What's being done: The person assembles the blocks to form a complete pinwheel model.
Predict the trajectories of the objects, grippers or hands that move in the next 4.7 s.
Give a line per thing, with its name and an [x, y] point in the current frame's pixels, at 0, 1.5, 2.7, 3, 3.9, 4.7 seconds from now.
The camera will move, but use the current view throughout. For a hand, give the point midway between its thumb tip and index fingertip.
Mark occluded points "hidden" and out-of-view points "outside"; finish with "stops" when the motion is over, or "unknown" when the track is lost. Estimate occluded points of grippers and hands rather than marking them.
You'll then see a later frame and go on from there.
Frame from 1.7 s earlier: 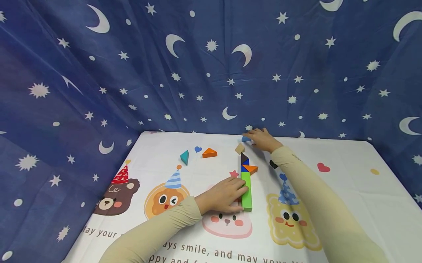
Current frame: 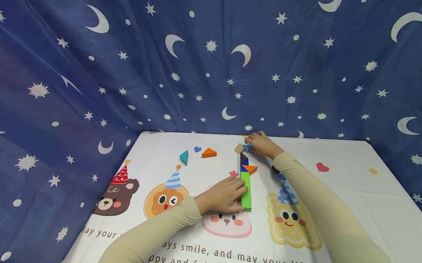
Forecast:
light blue triangle block: [247, 148] [233, 151] stops
right hand: [247, 148] [244, 148] [243, 161] [243, 161] [243, 161] [248, 158]

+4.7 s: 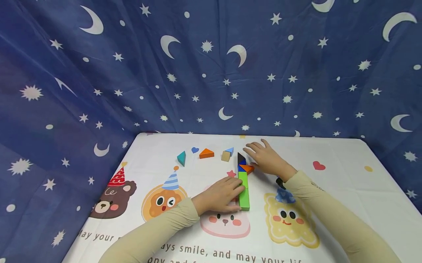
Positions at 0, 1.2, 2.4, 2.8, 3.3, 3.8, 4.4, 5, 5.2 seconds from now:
tan wooden triangle block: [226, 156] [226, 156] [227, 155] [223, 156] [221, 160] [220, 162] [216, 164] [219, 165] [222, 165]
left hand: [242, 198] [231, 178] [225, 151] [219, 154] [219, 156] [217, 158] [211, 163] [217, 161] [221, 162]
right hand: [246, 157] [242, 190] [244, 195] unknown

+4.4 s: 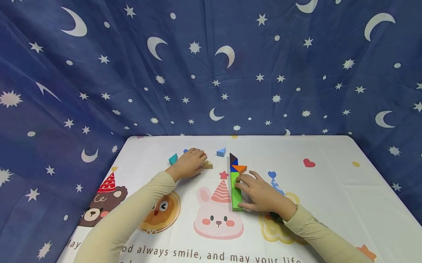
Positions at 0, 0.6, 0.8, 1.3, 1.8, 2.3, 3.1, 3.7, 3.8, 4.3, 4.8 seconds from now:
tan wooden triangle block: [208, 165] [211, 166] [214, 166] [223, 165] [226, 164] stops
left hand: [203, 164] [209, 162] [212, 163] [220, 162] [224, 160] [225, 159] [220, 154] [217, 151] [217, 151] [214, 152] [200, 155]

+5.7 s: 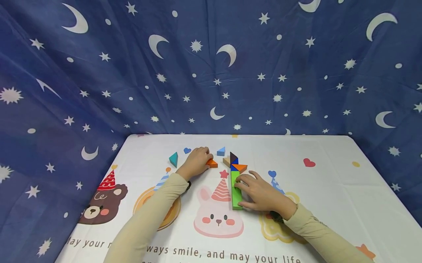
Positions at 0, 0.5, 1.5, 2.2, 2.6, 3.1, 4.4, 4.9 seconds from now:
light blue triangle block: [222, 151] [222, 151] [222, 151] [222, 151] [222, 151] [222, 151] [218, 154] [206, 160]
orange triangle block: [212, 164] [215, 165] [223, 162] stops
left hand: [210, 163] [213, 164] [221, 163] [222, 162] [222, 162] [215, 152] [218, 153] [206, 160]

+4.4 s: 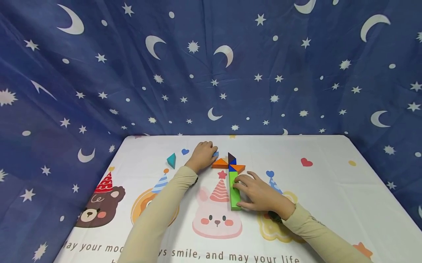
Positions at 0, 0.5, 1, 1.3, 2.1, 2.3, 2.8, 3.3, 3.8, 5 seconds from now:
light blue triangle block: [216, 154] [204, 161] [208, 172] [217, 173] [222, 172] [220, 173] stops
teal triangle block: [171, 160] [171, 160] [171, 160] [171, 160] [171, 160] [171, 160] [171, 160] [171, 161] [172, 162] [189, 174]
left hand: [216, 154] [204, 161] [208, 173] [217, 174] [222, 173] [219, 173] [194, 165] [170, 161] [171, 158] [187, 170]

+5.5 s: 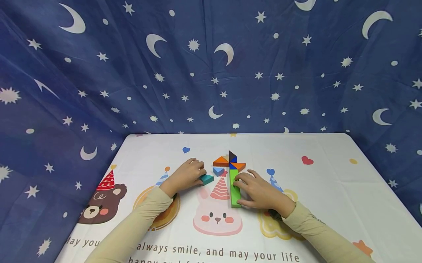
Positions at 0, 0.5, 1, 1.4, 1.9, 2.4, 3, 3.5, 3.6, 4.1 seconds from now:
teal triangle block: [206, 179] [219, 179] [222, 175] [222, 172] stops
left hand: [203, 179] [216, 180] [220, 176] [219, 173] [221, 173] [223, 170] [221, 170] [217, 172] [218, 172] [208, 168]

